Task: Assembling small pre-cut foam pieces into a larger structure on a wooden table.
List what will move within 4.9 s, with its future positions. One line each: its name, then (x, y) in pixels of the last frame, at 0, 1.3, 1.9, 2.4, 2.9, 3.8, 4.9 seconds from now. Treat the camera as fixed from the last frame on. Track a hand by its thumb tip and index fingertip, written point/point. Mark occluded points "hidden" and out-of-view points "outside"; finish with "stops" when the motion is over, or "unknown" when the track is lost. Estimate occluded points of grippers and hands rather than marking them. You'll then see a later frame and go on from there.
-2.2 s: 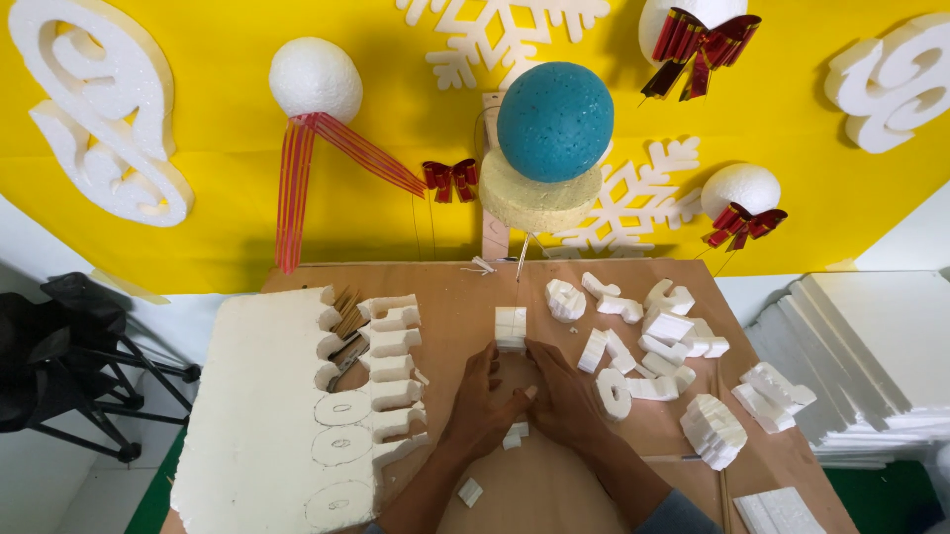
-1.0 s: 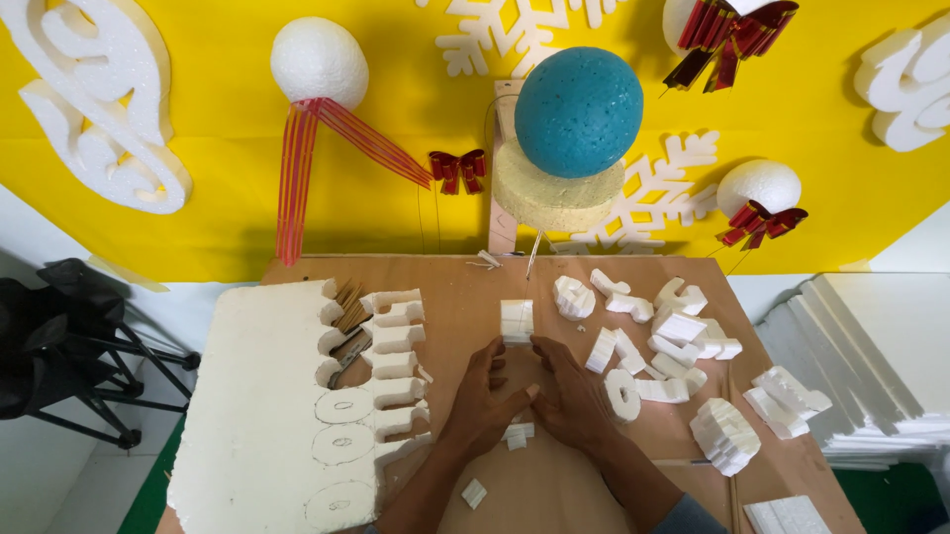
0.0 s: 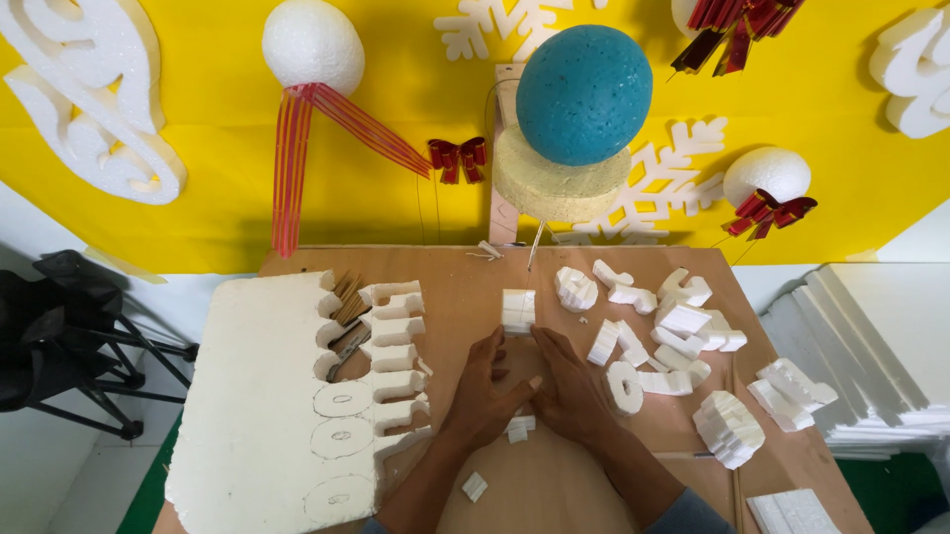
left hand: (535, 381)/(500, 327) (539, 388)/(505, 327) (538, 387)/(504, 327) (539, 386)/(502, 327) (530, 386)/(501, 327) (515, 374)/(502, 327) (518, 374)/(502, 325)

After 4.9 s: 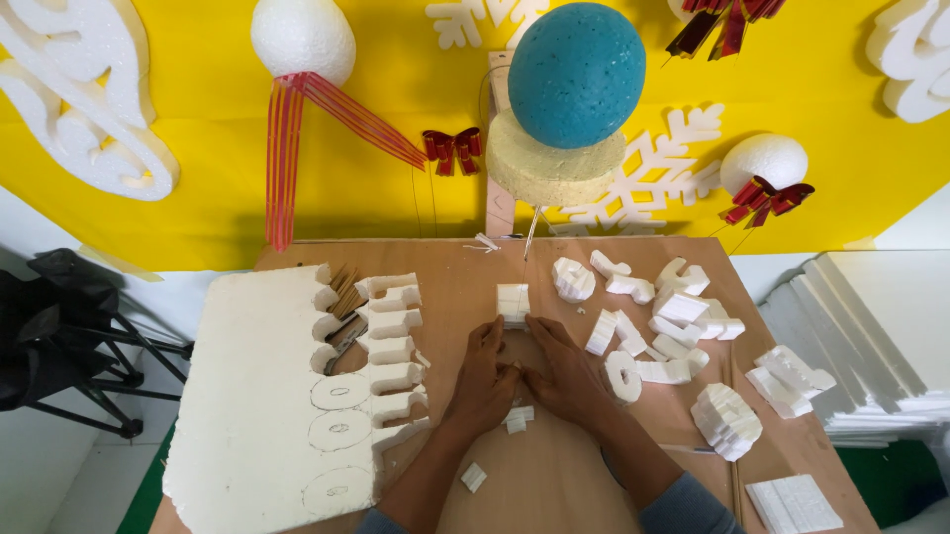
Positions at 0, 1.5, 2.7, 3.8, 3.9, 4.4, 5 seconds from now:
oval white foam piece with slit: (506, 303) (505, 299) (503, 301) (503, 304) (501, 304) (490, 303) (483, 314)
left hand: (515, 365)/(498, 316) (519, 367)/(494, 318) (514, 364)/(494, 320) (502, 359)/(494, 307) (505, 362)/(497, 308) (497, 358)/(485, 314) (495, 354)/(474, 310)
right hand: (524, 368)/(526, 321) (527, 370)/(524, 315) (529, 368)/(526, 315) (533, 344)/(526, 297) (534, 338)/(522, 301) (546, 329)/(540, 304) (538, 336)/(539, 307)

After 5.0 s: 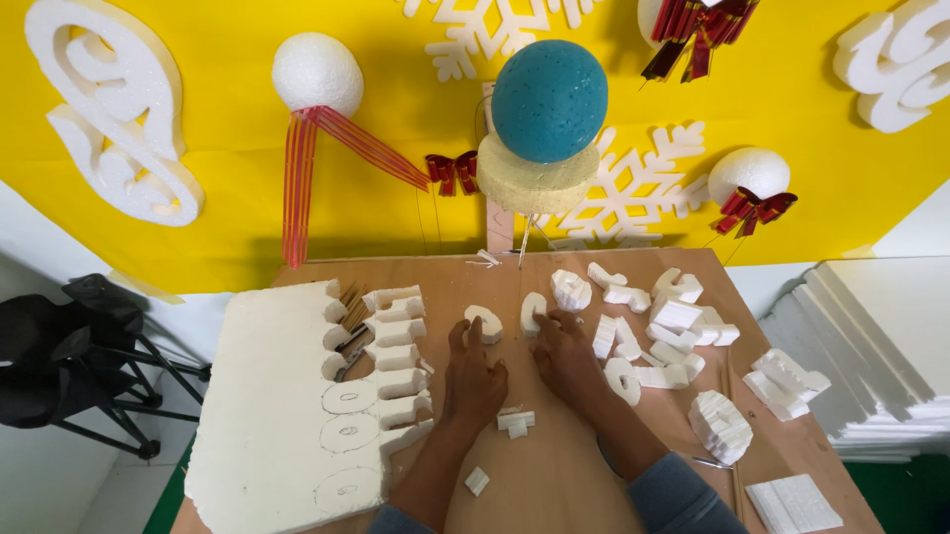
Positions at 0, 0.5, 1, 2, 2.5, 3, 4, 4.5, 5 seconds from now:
oval white foam piece with slit: (484, 323) (482, 325) (473, 335) (480, 345) (541, 388) hidden hidden hidden (515, 377)
ridged oval white foam piece: (533, 313) (542, 331) (548, 376) (541, 395) (585, 357) (561, 403) (557, 402) (545, 385) (529, 372)
oblong white foam offcut: (517, 420) (517, 420) (517, 420) (517, 420) (517, 420) (517, 420) (515, 427) (525, 475) (525, 475)
left hand: (495, 362)/(475, 321) (499, 361)/(480, 328) (493, 378)/(474, 353) (490, 369)/(480, 348) (550, 417)/(529, 358) (530, 423)/(530, 369) (510, 441)/(521, 423) (539, 402)/(520, 363) (536, 397)/(515, 357)
right hand: (537, 345)/(537, 317) (536, 351)/(545, 340) (559, 392)/(549, 370) (541, 418)/(535, 392) (572, 369)/(578, 332) (556, 417)/(552, 368) (565, 425)/(546, 379) (537, 402)/(538, 352) (535, 404)/(545, 349)

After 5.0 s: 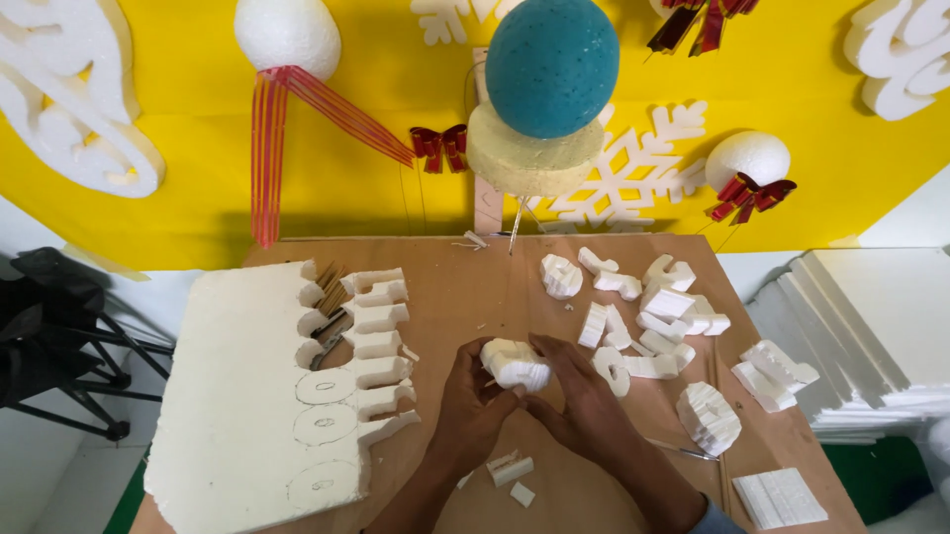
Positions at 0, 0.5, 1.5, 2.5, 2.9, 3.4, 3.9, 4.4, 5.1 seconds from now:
ridged oval white foam piece: (517, 363) (513, 358) (560, 356) (537, 351) (542, 350) (524, 357) (525, 365) (526, 366) (531, 356)
left hand: (523, 390)/(502, 348) (515, 398)/(503, 352) (493, 382)/(484, 342) (499, 387)/(502, 352) (499, 375)/(501, 363) (490, 366)/(500, 349) (486, 358)/(504, 350) (479, 350)/(503, 369) (467, 346)/(506, 354)
right hand: (521, 397)/(533, 339) (528, 390)/(534, 350) (572, 373)/(589, 353) (559, 369)/(563, 342) (563, 367)/(566, 346) (545, 381)/(555, 367) (545, 381)/(550, 345) (541, 386)/(539, 347) (553, 371)/(537, 348)

